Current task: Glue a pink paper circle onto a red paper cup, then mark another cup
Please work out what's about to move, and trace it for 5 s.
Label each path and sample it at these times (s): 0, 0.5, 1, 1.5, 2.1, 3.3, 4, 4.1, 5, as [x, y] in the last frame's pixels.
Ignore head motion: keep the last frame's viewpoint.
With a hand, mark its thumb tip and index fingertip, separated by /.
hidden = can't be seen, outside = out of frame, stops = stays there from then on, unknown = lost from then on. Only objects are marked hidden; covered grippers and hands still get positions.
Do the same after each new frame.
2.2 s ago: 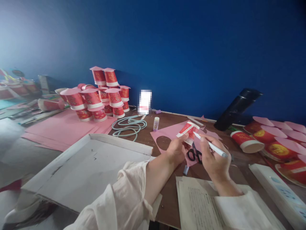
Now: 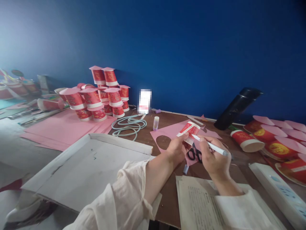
left hand: [190, 132]/[190, 132] [189, 132]/[189, 132] [190, 132]/[189, 132] [190, 133]/[189, 133] [190, 134]/[191, 134] [186, 132]/[188, 131] [186, 132]/[189, 131] [186, 132]/[189, 131] [180, 128]/[185, 130]
right hand: [202, 138]/[199, 137] [203, 137]/[200, 138] [204, 138]/[201, 137] [203, 138]/[201, 138] [205, 138]/[202, 136] [206, 138]/[203, 136] [204, 138]/[201, 137] [204, 139]/[201, 136] [201, 140]/[201, 131]

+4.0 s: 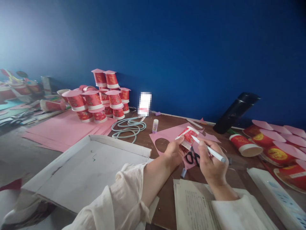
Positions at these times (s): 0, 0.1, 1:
left hand: [185, 135]/[187, 135] [185, 135]/[187, 135] [179, 131]/[184, 133]

